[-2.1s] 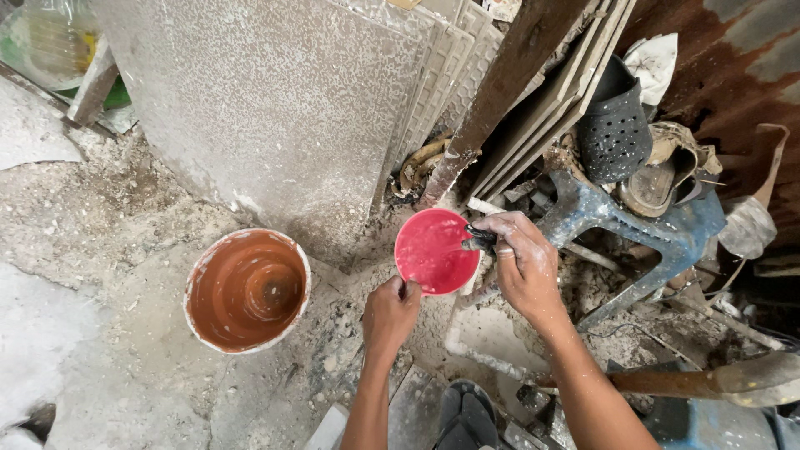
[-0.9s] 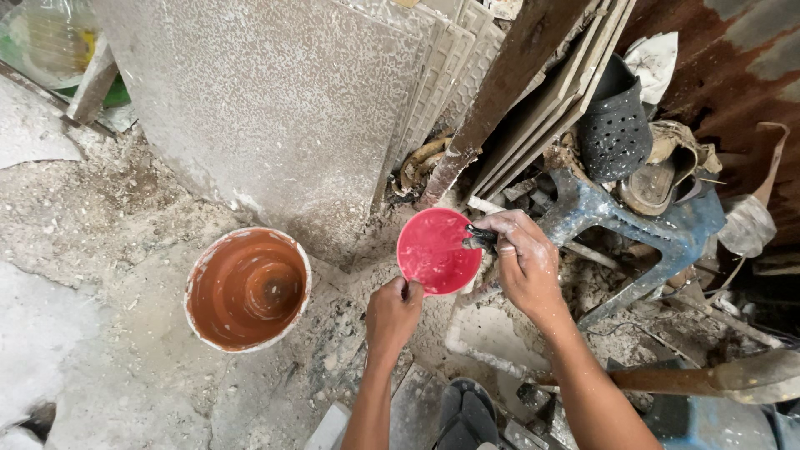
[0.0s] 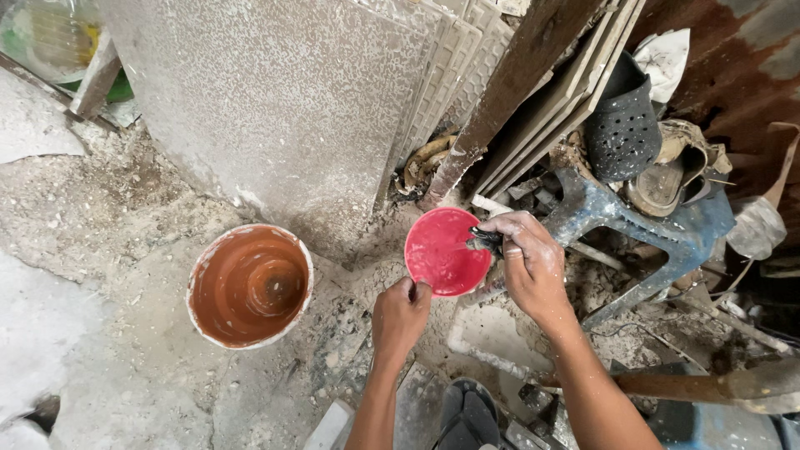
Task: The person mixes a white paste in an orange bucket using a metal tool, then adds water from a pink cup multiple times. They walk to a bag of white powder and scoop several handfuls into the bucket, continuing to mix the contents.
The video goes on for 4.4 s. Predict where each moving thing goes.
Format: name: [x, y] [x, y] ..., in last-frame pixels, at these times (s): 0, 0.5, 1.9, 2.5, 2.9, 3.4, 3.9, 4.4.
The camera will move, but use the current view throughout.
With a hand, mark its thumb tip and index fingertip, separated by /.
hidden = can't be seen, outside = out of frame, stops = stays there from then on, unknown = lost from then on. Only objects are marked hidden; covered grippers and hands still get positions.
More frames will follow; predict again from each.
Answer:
pink plastic cup: [448, 252] [448, 252] [419, 252] [284, 275] [247, 301] [213, 329] [175, 329] [224, 286]
black tap handle: [488, 236] [489, 239] [515, 250] stops
left hand: [425, 286]/[420, 304] [426, 288]/[423, 306] [392, 286]/[386, 300] [282, 313]/[289, 330] [262, 328]/[262, 340] [242, 348]/[234, 362] [231, 349]/[222, 360] [260, 324]/[251, 322]
right hand: [510, 235]/[486, 224] [510, 236]/[486, 226] [530, 260]/[515, 271] [353, 279]/[347, 274] [293, 290]/[295, 286] [298, 300]/[300, 290] [294, 305]/[296, 297] [360, 320]/[353, 292]

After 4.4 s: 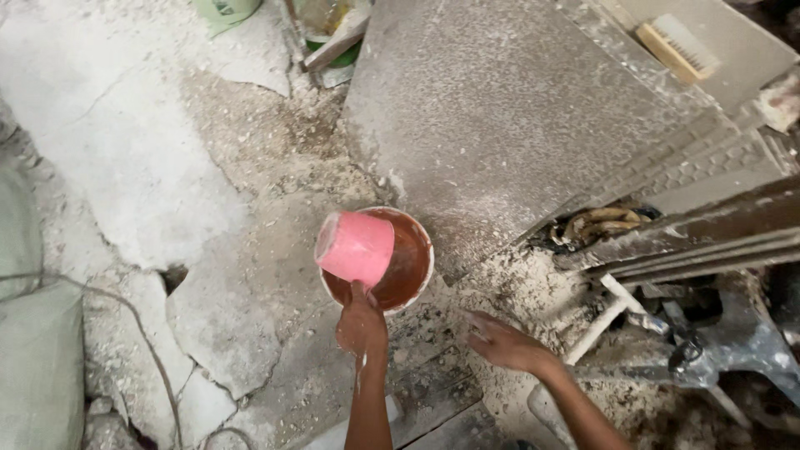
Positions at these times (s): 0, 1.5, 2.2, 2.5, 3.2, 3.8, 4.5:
pink plastic cup: [355, 247] [582, 310] [581, 308] [585, 312] [576, 310] [573, 308] [570, 305]
black tap handle: [686, 355] [656, 314] stops
left hand: [368, 294]/[361, 288] [548, 333]/[533, 333] [545, 328]/[536, 339] [546, 328]/[539, 340] [540, 323]/[532, 339] [536, 324]/[524, 342] [535, 324]/[523, 338]
right hand: [462, 336]/[459, 307] [683, 316]/[674, 291] [676, 329]/[659, 304] stops

